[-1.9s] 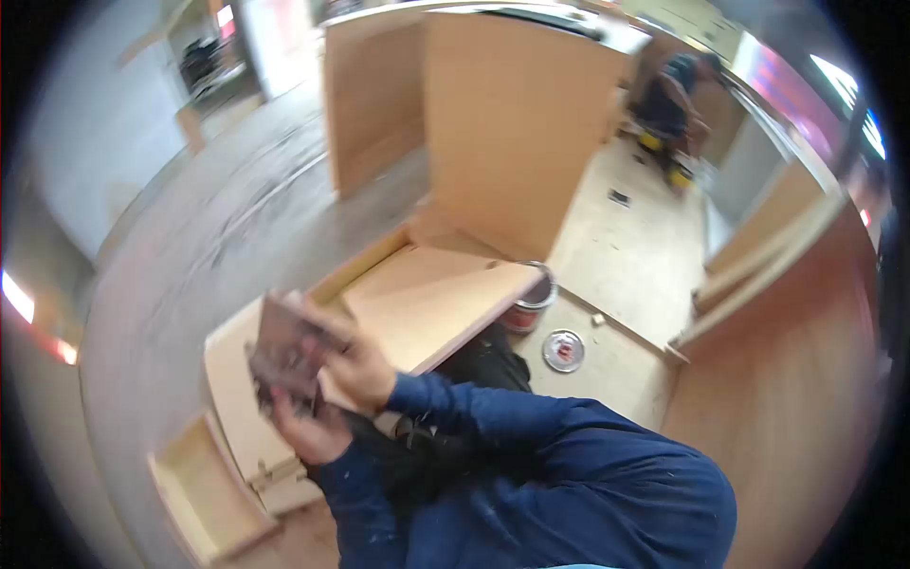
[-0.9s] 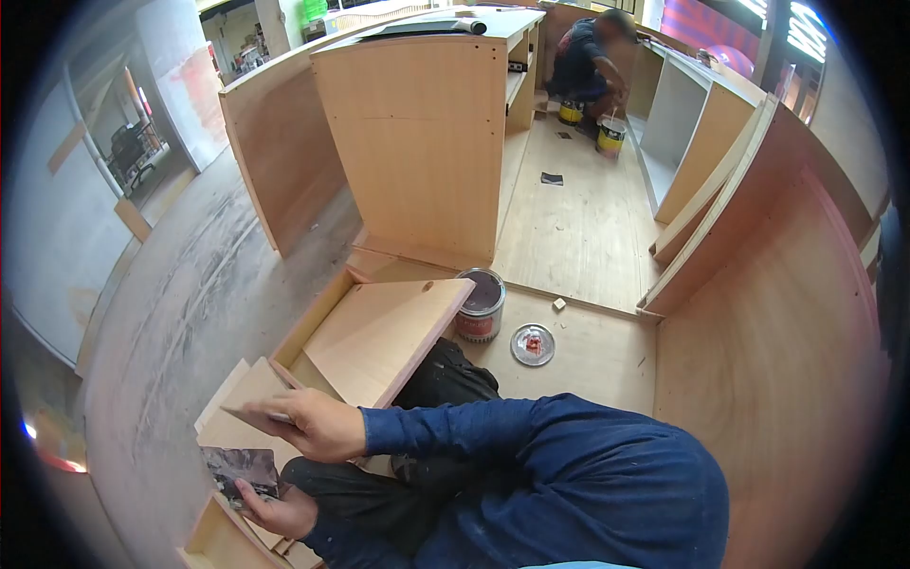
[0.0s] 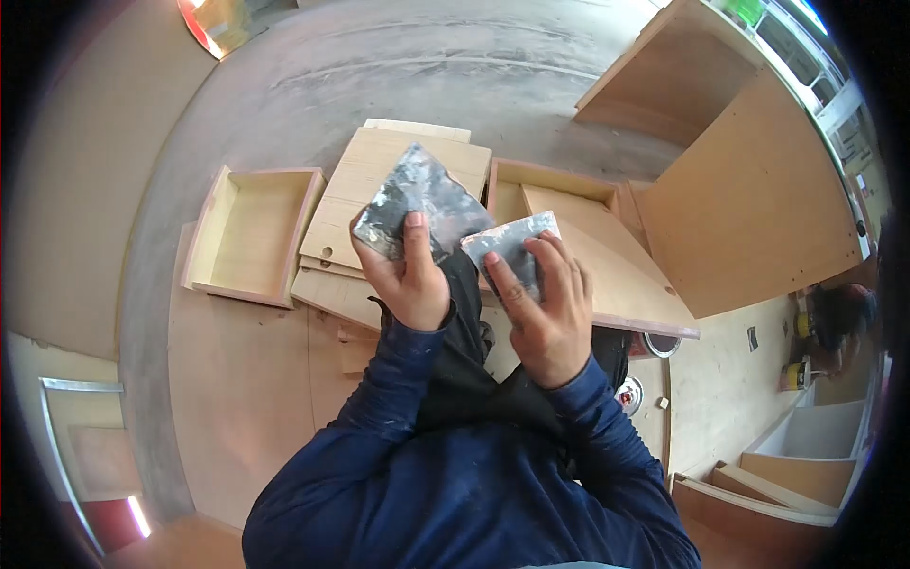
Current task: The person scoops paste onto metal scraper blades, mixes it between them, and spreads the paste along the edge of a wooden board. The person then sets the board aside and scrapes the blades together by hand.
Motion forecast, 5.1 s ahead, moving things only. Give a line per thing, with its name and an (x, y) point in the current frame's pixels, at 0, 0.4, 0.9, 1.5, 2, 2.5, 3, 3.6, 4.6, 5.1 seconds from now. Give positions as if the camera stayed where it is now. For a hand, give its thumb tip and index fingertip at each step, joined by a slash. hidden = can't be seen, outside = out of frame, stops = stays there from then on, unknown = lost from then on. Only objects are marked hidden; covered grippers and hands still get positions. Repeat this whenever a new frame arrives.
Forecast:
dark mottled metal scraper blade: (419, 208) (430, 226) (410, 225) (430, 251) (441, 247) (456, 265) (445, 254) (426, 257) (382, 255) (426, 291)
smooth gray metal scraper blade: (512, 250) (508, 235) (502, 282) (542, 224) (516, 248) (521, 298) (508, 297) (515, 275) (515, 199) (482, 267)
left hand: (403, 215)/(377, 202) (434, 235)/(409, 221) (401, 228)/(390, 210) (429, 259)/(413, 240) (447, 253)/(423, 234) (455, 271)/(435, 250) (441, 260)/(426, 242) (430, 268)/(412, 242) (355, 263)/(357, 249) (405, 276)/(420, 258)
right hand: (523, 302)/(488, 260) (516, 289)/(480, 242) (526, 266)/(527, 233) (558, 238)/(560, 226) (513, 269)/(523, 242) (511, 309)/(507, 278) (515, 304)/(517, 284) (512, 290)/(518, 262) (539, 230)/(525, 211) (488, 298)/(489, 266)

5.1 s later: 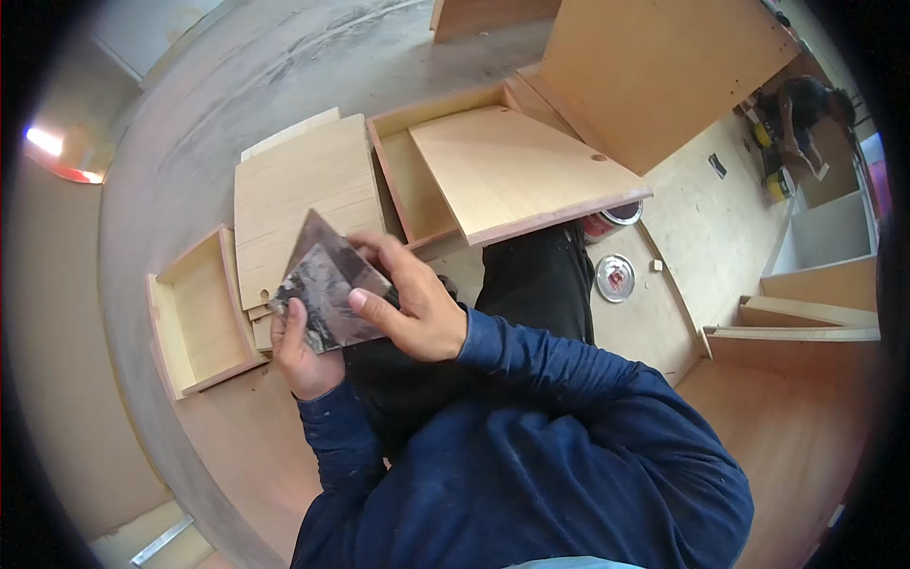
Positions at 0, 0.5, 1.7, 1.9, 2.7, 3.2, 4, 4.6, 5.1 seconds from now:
dark mottled metal scraper blade: (321, 302) (307, 315) (357, 327) (450, 314) (517, 241) (528, 225) (447, 237) (562, 193) (637, 188)
smooth gray metal scraper blade: (338, 257) (307, 268) (390, 280) (525, 252) (662, 237) (631, 268) (643, 225) (651, 191) (706, 196)
left hand: (293, 300)/(301, 274) (265, 330)/(262, 290) (309, 321)/(341, 279) (406, 302)/(417, 266) (499, 218)/(501, 193) (513, 197)/(518, 182) (424, 210)/(421, 192) (549, 171)/(548, 161) (625, 173)/(626, 165)
right hand: (358, 288)/(350, 250) (560, 505)/(510, 548) (474, 353)/(416, 288) (562, 303)/(511, 277) (666, 253)/(659, 239) (628, 276)/(630, 272) (595, 206)/(593, 205) (649, 200)/(644, 191) (708, 209)/(708, 189)

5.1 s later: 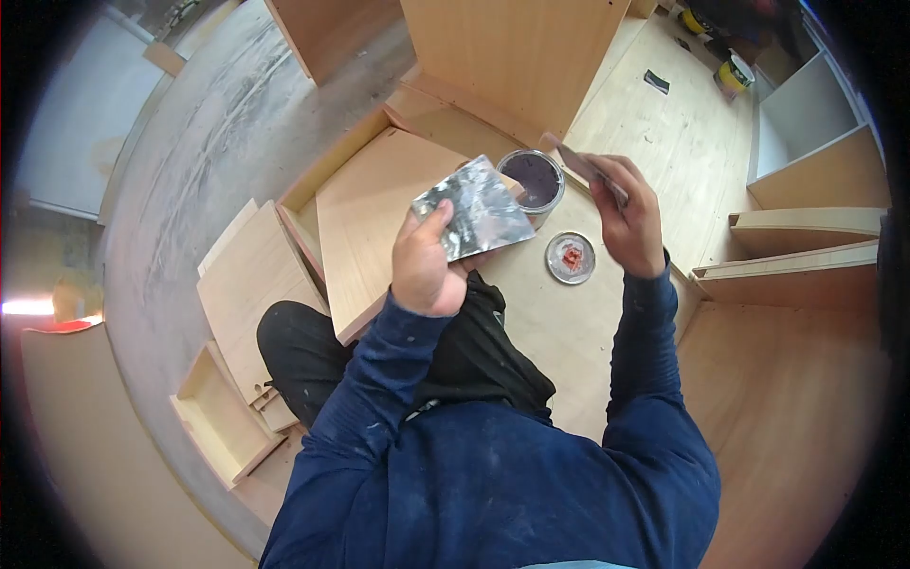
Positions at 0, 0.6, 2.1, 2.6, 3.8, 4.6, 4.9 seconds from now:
dark mottled metal scraper blade: (473, 209) (499, 244) (461, 331) (459, 331) (470, 302) (407, 339) (405, 341)
smooth gray metal scraper blade: (583, 168) (564, 251) (576, 273) (571, 273) (541, 300) (487, 326) (467, 335)
left hand: (445, 203)/(454, 186) (481, 239)/(478, 216) (441, 318)/(450, 300) (439, 318)/(448, 300) (449, 297)/(451, 263) (389, 338)/(382, 316) (393, 342)/(386, 325)
right hand: (593, 183)/(582, 158) (576, 280)/(554, 255) (577, 276)/(574, 270) (571, 277)/(568, 271) (554, 326)/(527, 312) (508, 357)/(466, 350) (495, 356)/(452, 349)

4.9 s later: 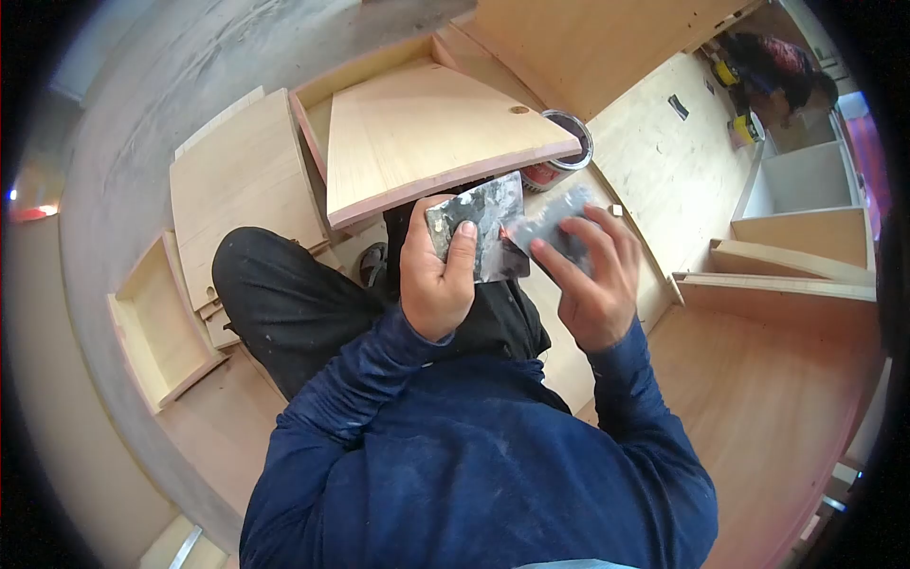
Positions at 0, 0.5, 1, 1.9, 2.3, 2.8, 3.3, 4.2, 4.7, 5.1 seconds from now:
dark mottled metal scraper blade: (479, 229) (464, 231) (449, 216) (447, 219) (441, 216) (429, 213) (421, 219) (422, 211) (410, 209) (428, 209)
smooth gray metal scraper blade: (556, 233) (551, 234) (560, 225) (557, 227) (512, 238) (549, 223) (535, 216) (489, 239) (545, 253) (537, 231)
left hand: (466, 225)/(460, 207) (442, 226)/(435, 196) (422, 213)/(418, 181) (427, 224)/(418, 199) (430, 224)/(415, 201) (403, 218)/(395, 194) (389, 217)/(383, 192) (401, 207)/(398, 182) (381, 204)/(381, 185) (400, 211)/(396, 192)
right hand: (572, 264)/(542, 243) (564, 277)/(542, 258) (573, 256)/(546, 230) (576, 260)/(550, 228) (527, 276)/(499, 259) (559, 258)/(525, 224) (561, 255)/(518, 216) (514, 271)/(487, 259) (561, 259)/(556, 224) (584, 274)/(567, 207)

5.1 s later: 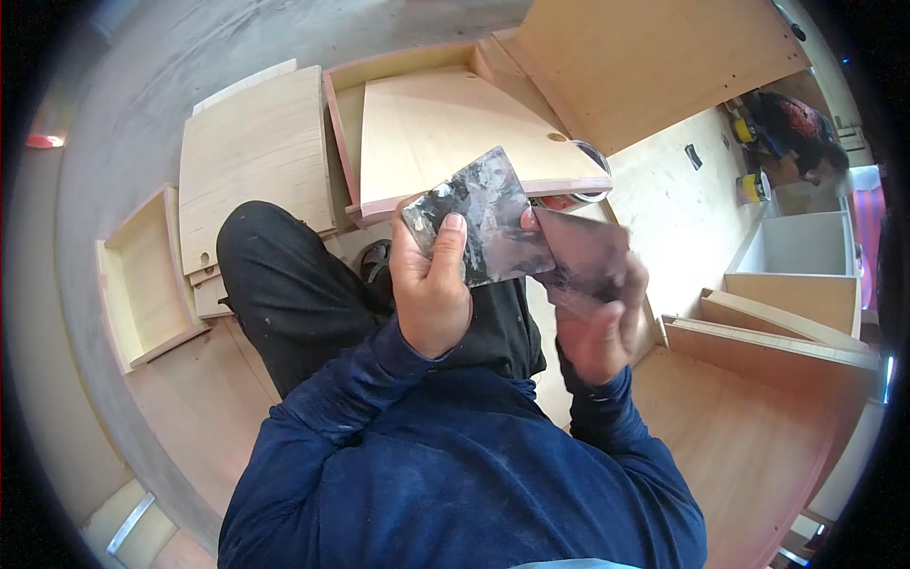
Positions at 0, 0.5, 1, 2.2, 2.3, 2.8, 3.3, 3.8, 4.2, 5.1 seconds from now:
dark mottled metal scraper blade: (479, 219) (467, 226) (464, 227) (457, 216) (457, 215) (465, 217) (467, 231) (497, 224) (512, 220) (458, 231)
smooth gray metal scraper blade: (580, 260) (563, 249) (554, 248) (565, 235) (582, 246) (562, 235) (509, 273) (569, 252) (597, 252) (612, 214)
left hand: (451, 216)/(448, 196) (452, 229)/(442, 207) (445, 210)/(442, 194) (430, 213)/(428, 190) (431, 217)/(428, 196) (436, 209)/(434, 188) (441, 248)/(403, 221) (473, 212)/(471, 185) (499, 217)/(486, 194) (437, 228)/(425, 200)
right hand: (619, 307)/(609, 242) (571, 292)/(547, 256) (563, 279)/(546, 248) (574, 273)/(551, 237) (583, 279)/(558, 246) (575, 273)/(550, 238) (525, 313)/(504, 291) (571, 300)/(553, 265) (596, 299)/(584, 263) (595, 247)/(603, 216)

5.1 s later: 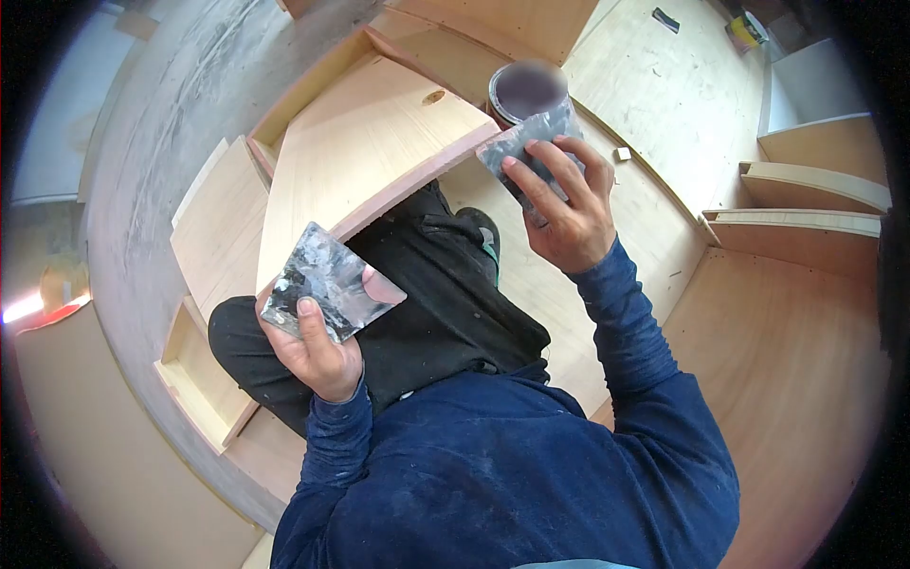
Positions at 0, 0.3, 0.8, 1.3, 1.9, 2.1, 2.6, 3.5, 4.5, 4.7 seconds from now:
dark mottled metal scraper blade: (331, 283) (334, 283) (335, 283) (336, 283) (333, 286) (333, 287) (331, 290) (323, 293) (318, 295) (316, 297)
smooth gray metal scraper blade: (532, 152) (530, 153) (528, 152) (521, 158) (510, 162) (514, 169) (509, 173) (494, 172) (476, 181) (476, 183)
right hand: (537, 198)/(510, 166) (535, 198)/(507, 167) (535, 200)/(504, 165) (530, 205)/(500, 173) (521, 206)/(490, 176) (523, 212)/(492, 183) (522, 214)/(487, 185) (503, 215)/(468, 189) (491, 226)/(455, 202) (490, 229)/(450, 202)

